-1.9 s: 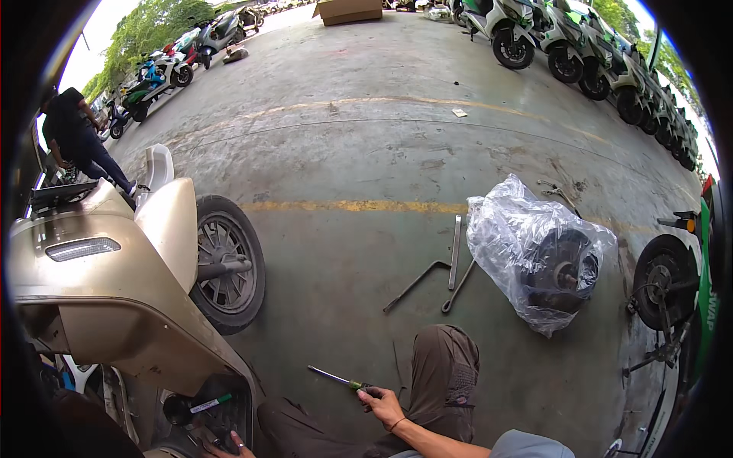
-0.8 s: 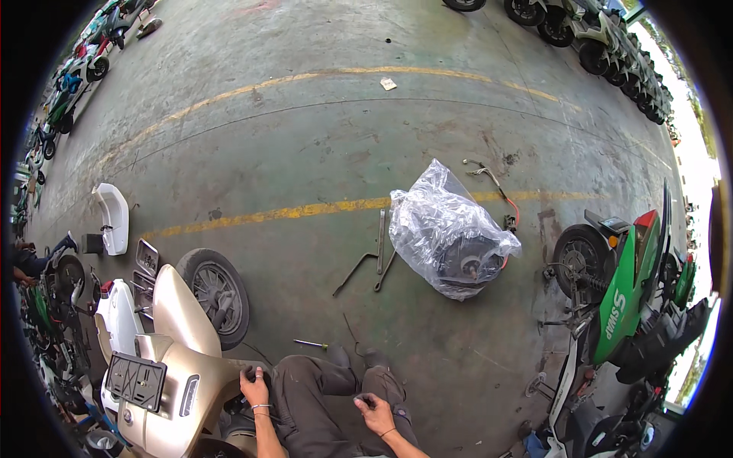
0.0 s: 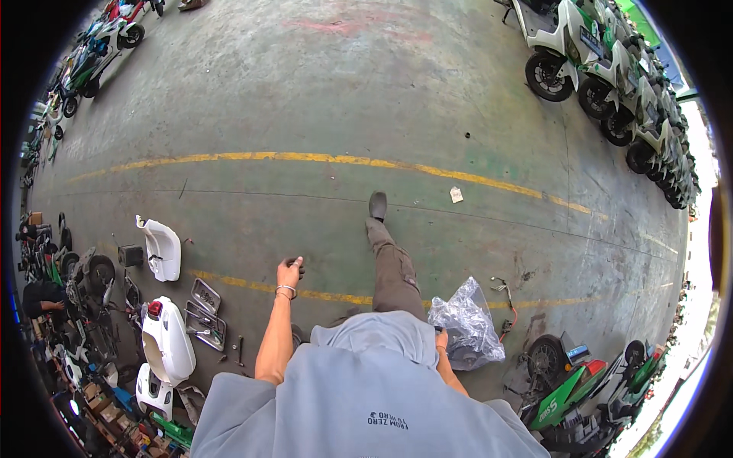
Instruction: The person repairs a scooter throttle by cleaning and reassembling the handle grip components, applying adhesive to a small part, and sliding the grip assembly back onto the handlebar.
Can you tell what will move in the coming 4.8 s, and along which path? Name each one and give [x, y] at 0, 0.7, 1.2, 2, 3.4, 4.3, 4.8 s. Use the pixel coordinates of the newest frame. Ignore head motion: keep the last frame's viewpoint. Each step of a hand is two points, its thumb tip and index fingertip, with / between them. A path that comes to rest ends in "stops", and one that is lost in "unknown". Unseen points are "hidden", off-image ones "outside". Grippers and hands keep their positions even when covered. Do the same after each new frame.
small metal throttle piece: hidden [409, 28] [386, 1] [367, 12] hidden hidden hidden
left hand: [300, 256]/[299, 258] [291, 143]/[291, 152] [296, 28]/[293, 37] [353, 1]/[352, 6] [478, 139]/[475, 133] [441, 371]/[438, 368] [466, 431]/[464, 428]
right hand: [428, 331]/[435, 326] [404, 24]/[406, 28] outside/[386, 1] [367, 11]/[368, 12] [394, 86]/[391, 91] [402, 346]/[399, 346] [340, 283]/[338, 275]

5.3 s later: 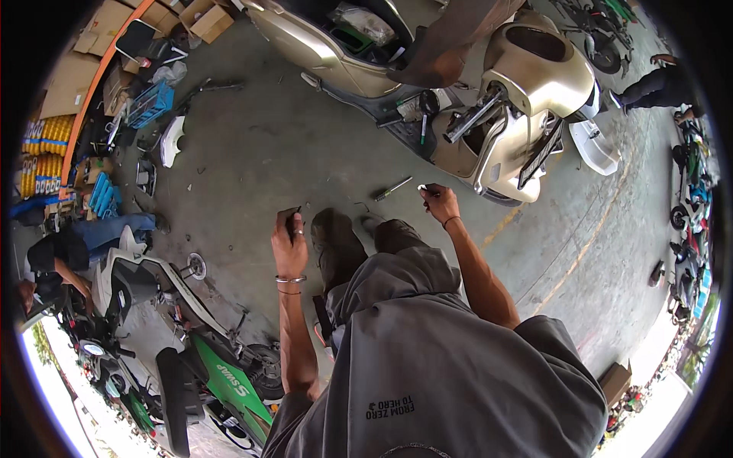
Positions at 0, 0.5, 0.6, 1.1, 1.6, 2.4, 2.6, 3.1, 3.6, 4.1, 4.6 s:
small metal throttle piece: [423, 188] [426, 176] [426, 174] [429, 165] [424, 162] [424, 156] [423, 155] hidden hidden hidden [419, 162]
left hand: [296, 214]/[294, 211] [335, 139]/[336, 137] [338, 135]/[338, 133] [409, 145]/[411, 144] [418, 147]/[421, 146] [419, 148]/[422, 146] [419, 149]/[423, 148] [415, 147]/[423, 148] [415, 148]/[425, 148] [417, 149]/[423, 148] [421, 148]/[424, 146]
right hand: [422, 191]/[422, 190] [406, 251]/[409, 257] [403, 233]/[405, 238] [426, 165]/[427, 170] [422, 163]/[423, 163] [421, 157]/[422, 159] [421, 156]/[423, 157] [419, 156]/[423, 156] [418, 155]/[422, 156] [422, 157]/[424, 157] [418, 163]/[421, 165]

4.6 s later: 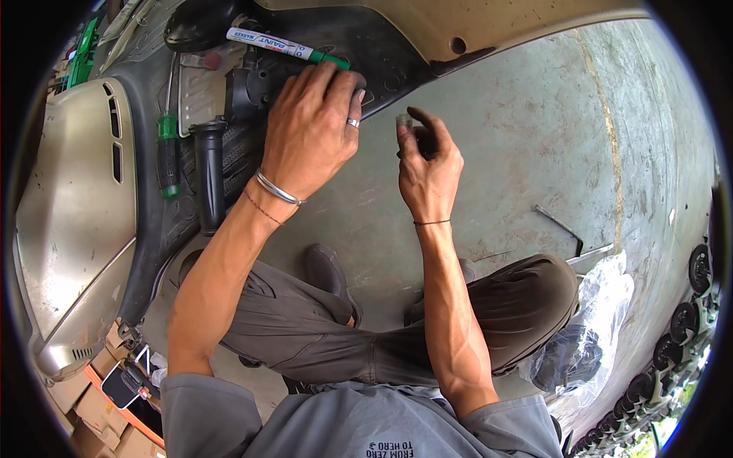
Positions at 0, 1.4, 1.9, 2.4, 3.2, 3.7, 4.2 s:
small metal throttle piece: [403, 120] hidden [315, 178] hidden hidden hidden hidden
left hand: [358, 94]/[355, 83] [379, 102]/[373, 87] [326, 84]/[311, 63] [245, 106]/[224, 92] [377, 250]/[385, 220] [384, 280]/[412, 278] [183, 93]/[178, 83]
right hand: [406, 126]/[414, 116] [414, 106]/[413, 96] [303, 187]/[296, 181] [332, 185]/[324, 180] [454, 265]/[429, 272] [454, 268]/[423, 256] [639, 264]/[618, 238]

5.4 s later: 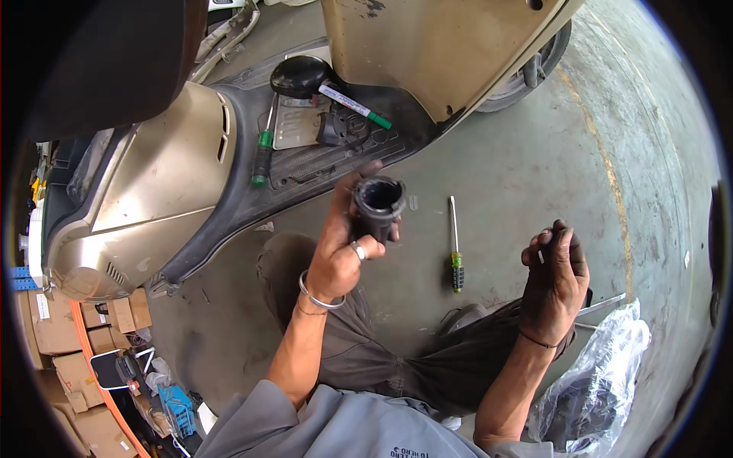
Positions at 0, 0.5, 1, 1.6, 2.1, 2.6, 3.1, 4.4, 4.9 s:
black throttle grip tube: [377, 212] [401, 247] [390, 267] [386, 279] [379, 279] [295, 260] [276, 255] [291, 264] [306, 271]
left hand: [377, 239]/[373, 161] [399, 246]/[415, 226] [371, 218]/[437, 244] [380, 235]/[438, 270] [375, 231]/[426, 262] [283, 233]/[330, 231] [265, 232]/[319, 228] [287, 245]/[334, 253] [302, 236]/[351, 260]
right hand: [569, 234]/[553, 221] [514, 238]/[500, 229] [497, 240]/[489, 231] [490, 242]/[489, 230] [486, 221]/[487, 210] [326, 168]/[326, 160] [316, 160]/[316, 151] [338, 174]/[319, 168] [367, 217]/[312, 220]

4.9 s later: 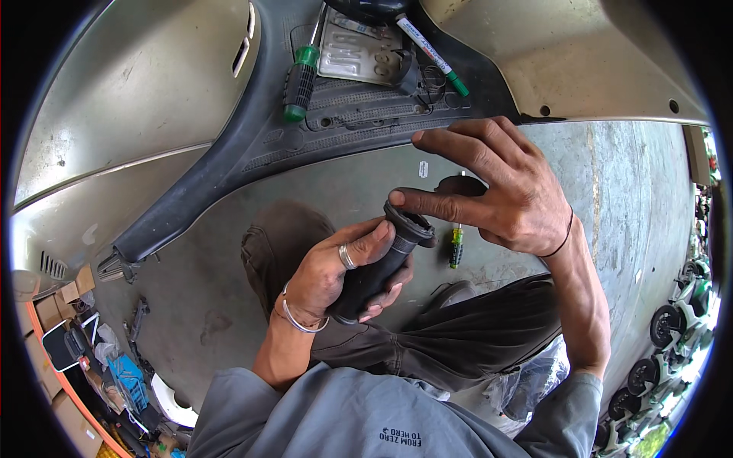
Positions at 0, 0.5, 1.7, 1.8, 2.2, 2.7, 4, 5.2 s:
black throttle grip tube: [381, 263] [385, 262] [361, 224] [361, 225] [361, 224] [358, 225] [348, 221] [340, 224]
left hand: [378, 212]/[418, 245] [393, 226]/[421, 240] [378, 200]/[362, 187] [376, 200]/[365, 189] [367, 200]/[370, 189] [338, 199]/[374, 186] [327, 193]/[362, 186] [384, 227]/[359, 204]
right hand: [463, 201]/[403, 194] [452, 131]/[441, 113] [376, 122]/[369, 108] [376, 120]/[372, 108] [373, 117]/[373, 106] [374, 117]/[375, 106] [373, 118]/[375, 114] [390, 216]/[393, 219]

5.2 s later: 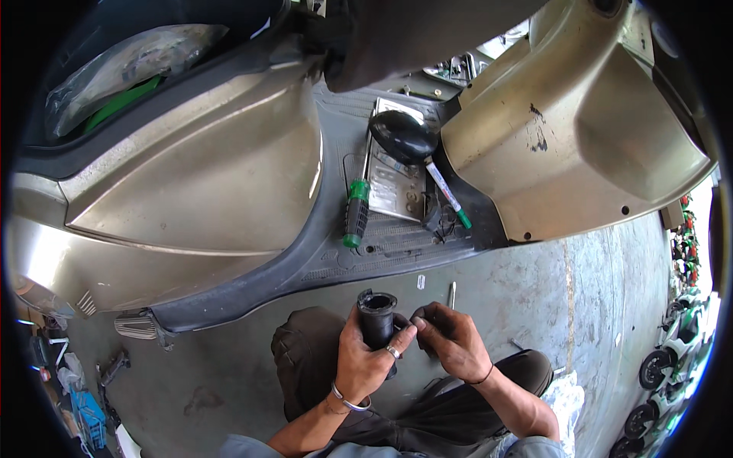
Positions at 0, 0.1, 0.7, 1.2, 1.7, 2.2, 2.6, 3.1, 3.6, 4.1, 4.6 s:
black throttle grip tube: [378, 326] [381, 323] [382, 339] [419, 346] [503, 357] [587, 396] [669, 319] [686, 153] [637, 95] [610, 135] hidden
small metal throttle piece: hidden hidden [421, 338] [449, 347] [508, 369] [584, 416] hidden hidden hidden hidden hidden
left hand: [414, 330]/[393, 311] [414, 327]/[394, 308] [417, 343]/[397, 316] [448, 354]/[431, 329] [507, 376]/[502, 344] [587, 416]/[580, 400] [674, 328]/[661, 320] [690, 157]/[678, 154] [637, 94]/[629, 96] [608, 129]/[606, 139] [602, 142]/[602, 149]
right hand: [417, 321]/[415, 323] [419, 319]/[415, 321] [429, 338]/[423, 338] [461, 354]/[456, 351] [508, 376]/[508, 371] [586, 418]/[580, 417] [636, 392]/[626, 396] [672, 213]/[667, 220] [552, 100]/[548, 104] [427, 77]/[421, 76] [428, 89]/[420, 83]

